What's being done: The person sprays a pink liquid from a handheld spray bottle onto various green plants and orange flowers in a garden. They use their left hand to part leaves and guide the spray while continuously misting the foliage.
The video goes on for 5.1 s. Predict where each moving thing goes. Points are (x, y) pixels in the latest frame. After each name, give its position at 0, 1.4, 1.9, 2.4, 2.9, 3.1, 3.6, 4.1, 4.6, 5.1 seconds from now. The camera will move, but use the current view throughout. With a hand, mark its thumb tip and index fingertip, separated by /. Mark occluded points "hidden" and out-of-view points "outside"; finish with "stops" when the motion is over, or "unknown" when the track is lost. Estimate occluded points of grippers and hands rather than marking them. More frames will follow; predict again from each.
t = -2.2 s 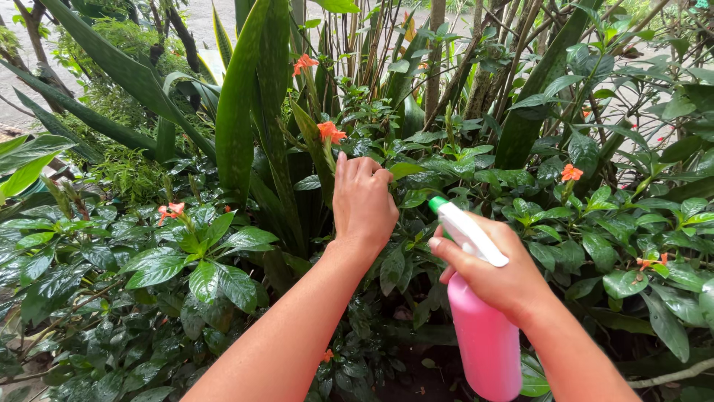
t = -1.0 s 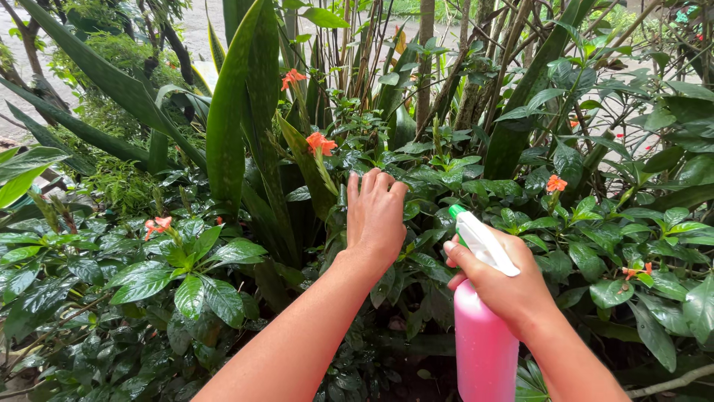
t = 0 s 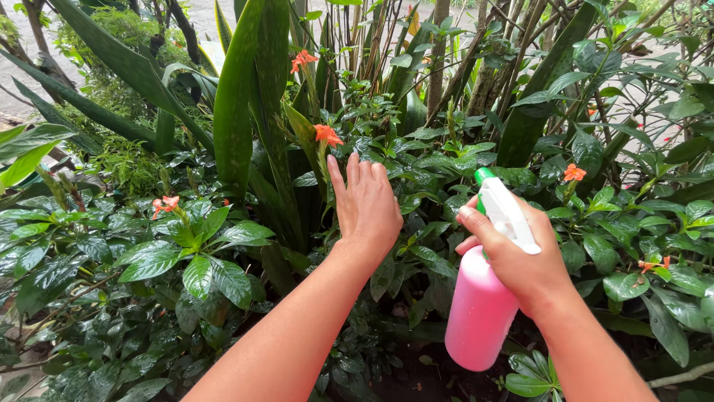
pink spray bottle: (488, 274) (494, 283) (500, 305) (511, 307) (530, 304) (534, 311) (563, 337) (611, 347) (658, 359) (672, 362)
left hand: (383, 196)/(374, 174) (410, 202)/(404, 189) (427, 202)/(414, 189) (438, 217)/(421, 185) (451, 238)/(431, 192) (457, 229)/(438, 187) (493, 221)/(484, 175) (532, 214)/(519, 177) (536, 230)/(568, 154) (564, 216)/(577, 178)
right hand: (466, 215)/(467, 212) (467, 231)/(470, 224) (462, 249)/(464, 242) (476, 244)/(477, 242) (504, 239)/(504, 237) (507, 241)/(507, 243) (522, 265)/(518, 262) (602, 269)/(598, 269) (629, 288)/(623, 283) (638, 289)/(632, 285)

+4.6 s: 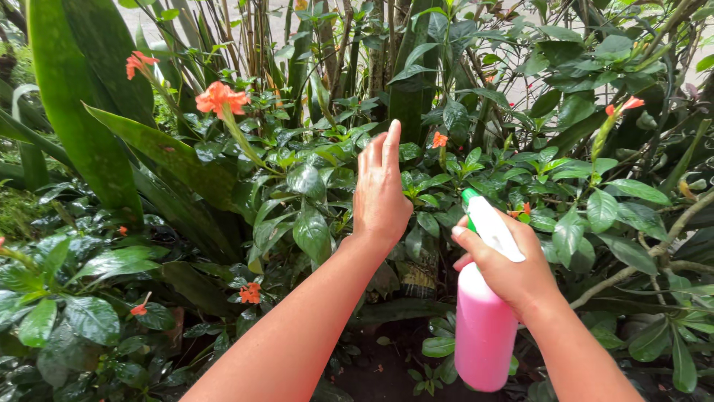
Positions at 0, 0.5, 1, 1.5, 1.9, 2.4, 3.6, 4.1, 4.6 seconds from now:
pink spray bottle: (486, 291) (501, 291) (509, 290) (487, 296) (469, 297) (421, 309) (370, 312) (392, 298) (412, 280)
left hand: (391, 196)/(394, 121) (414, 178)/(413, 141) (409, 195)/(420, 178) (388, 202)/(401, 184) (369, 206)/(379, 183) (320, 225)/(331, 189) (281, 223)/(286, 200) (297, 214)/(284, 186) (315, 207)/(295, 182)
right hand: (457, 233)/(459, 230) (468, 232)/(471, 230) (482, 227)/(483, 231) (450, 234)/(448, 233) (427, 247)/(427, 241) (372, 261)/(379, 258) (326, 262)/(334, 256) (350, 243)/(359, 241) (377, 230)/(379, 226)

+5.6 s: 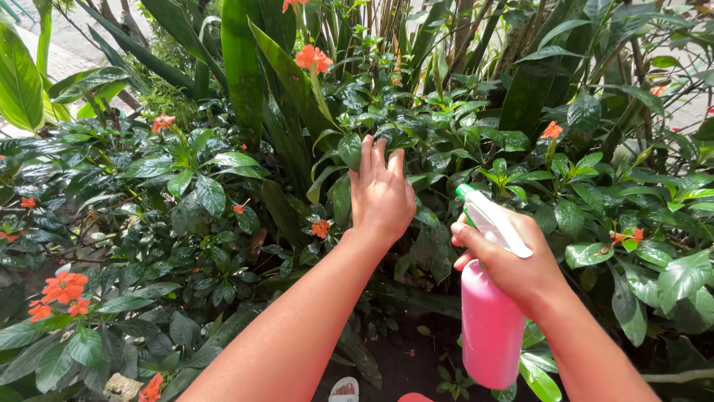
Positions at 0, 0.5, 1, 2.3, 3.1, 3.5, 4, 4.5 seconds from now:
pink spray bottle: (491, 288) (484, 261) (490, 251) (567, 316) (602, 319) (611, 317) (643, 322) (651, 320)
left hand: (402, 185)/(396, 152) (399, 181)/(391, 146) (402, 175)/(393, 133) (452, 212)/(466, 159) (484, 198)/(502, 172) (500, 200)/(517, 170) (573, 185)/(580, 143) (560, 171)/(546, 144)
right hand: (456, 228)/(455, 225) (456, 206)/(457, 205) (465, 198)/(465, 192) (545, 247)/(543, 246) (579, 251)/(580, 237) (596, 249)/(590, 242) (624, 257)/(623, 252) (631, 253)/(625, 234)

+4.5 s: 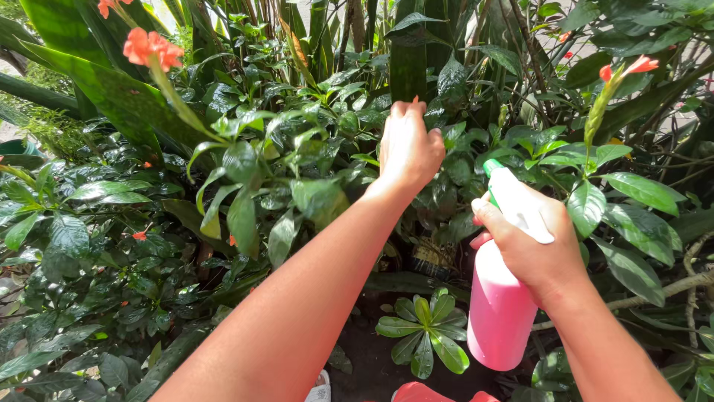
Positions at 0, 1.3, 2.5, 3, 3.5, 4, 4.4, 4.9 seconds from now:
pink spray bottle: (503, 268) (480, 298) (400, 297) (367, 279) (340, 253) (323, 243) (317, 238) (315, 241)
left hand: (434, 133)/(420, 107) (396, 162)/(399, 155) (310, 186)/(308, 171) (289, 182)/(282, 161) (248, 160)/(247, 134) (227, 132)/(180, 108) (239, 125)/(226, 109) (256, 149)/(256, 131)
right hand: (479, 206)/(479, 188) (440, 238)/(441, 227) (357, 238)/(366, 234) (325, 229)/(339, 220) (302, 205)/(316, 200) (285, 200)/(298, 185) (281, 197)/(295, 192) (275, 197)/(288, 189)

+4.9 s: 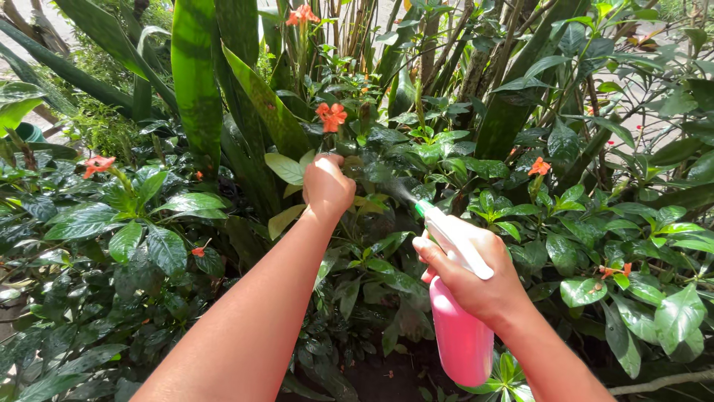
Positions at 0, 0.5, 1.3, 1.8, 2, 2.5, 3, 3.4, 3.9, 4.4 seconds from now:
pink spray bottle: (460, 297) (435, 285) (432, 291) (423, 288) (408, 276) (433, 291) (447, 314) (464, 329) (480, 326) (485, 313)
left hand: (342, 180)/(340, 161) (329, 202)/(329, 198) (326, 193)/(299, 140) (299, 184)/(285, 134) (294, 184)/(279, 134) (303, 180)/(311, 140) (329, 203)/(345, 152) (351, 228)/(362, 178) (386, 220)/(384, 180) (396, 215)/(395, 202)
right hand: (419, 246)/(419, 236) (397, 239)/(402, 235) (395, 243)/(401, 240) (384, 232)/(389, 228) (365, 224)/(369, 221) (395, 229)/(399, 228) (407, 252)/(409, 245) (421, 266)/(425, 264) (447, 263)/(449, 264) (466, 249)/(464, 249)

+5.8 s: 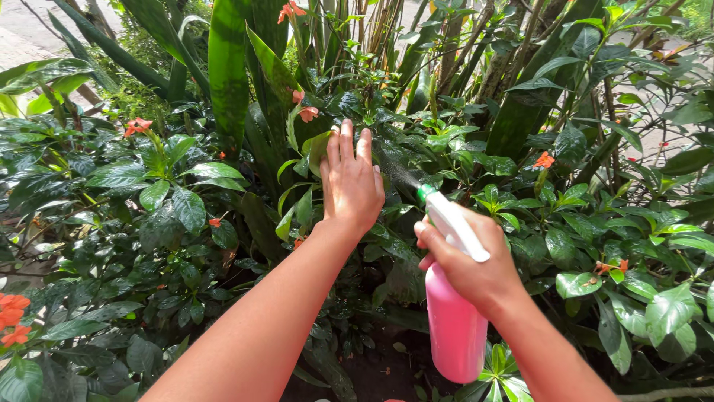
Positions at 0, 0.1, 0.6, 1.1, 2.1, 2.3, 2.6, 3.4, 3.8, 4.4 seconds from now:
pink spray bottle: (454, 285) (453, 295) (455, 272) (458, 271) (441, 284) (445, 288) (455, 272) (446, 276) (443, 279) (454, 298)
left hand: (374, 171)/(362, 131) (371, 173)/(359, 133) (355, 172)/(344, 137) (351, 166)/(341, 134) (348, 169)/(343, 137) (347, 168)/(340, 138) (350, 169)/(344, 141) (349, 180)/(353, 152) (359, 187)/(356, 155) (353, 198)/(360, 156)
right hand: (420, 229)/(422, 229) (412, 236)/(415, 231) (419, 222)/(425, 220) (426, 213)/(430, 185) (403, 227)/(403, 227) (409, 233)/(411, 227) (428, 213)/(425, 213) (420, 217)/(420, 218) (409, 229)/(411, 220) (414, 245)/(418, 242)

